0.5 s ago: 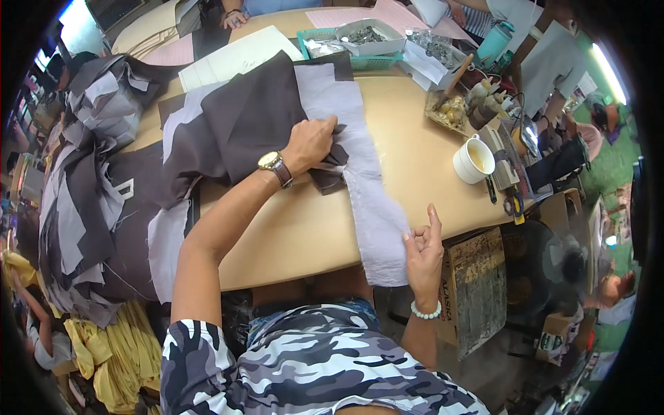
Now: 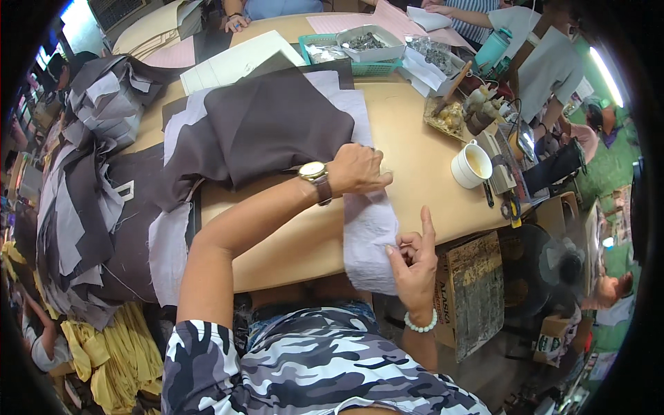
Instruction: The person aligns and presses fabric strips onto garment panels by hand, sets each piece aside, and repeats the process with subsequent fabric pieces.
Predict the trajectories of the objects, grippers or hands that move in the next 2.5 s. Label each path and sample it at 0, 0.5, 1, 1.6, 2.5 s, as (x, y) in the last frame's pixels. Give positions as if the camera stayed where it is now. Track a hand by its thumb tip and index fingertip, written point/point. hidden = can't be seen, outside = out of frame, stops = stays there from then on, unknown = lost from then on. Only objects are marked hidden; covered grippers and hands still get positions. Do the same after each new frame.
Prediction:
dark garment panel with lavender fabric strips: (272, 127) (249, 126) (263, 124) (402, 44) (264, 96)
left hand: (378, 177)/(369, 168) (344, 126)/(334, 121) (337, 83)/(334, 66) outside (304, 143)/(316, 98)
right hand: (389, 249)/(424, 209) (370, 260)/(394, 212) (406, 248)/(432, 210) (504, 171)/(594, 153) (387, 154)/(397, 118)

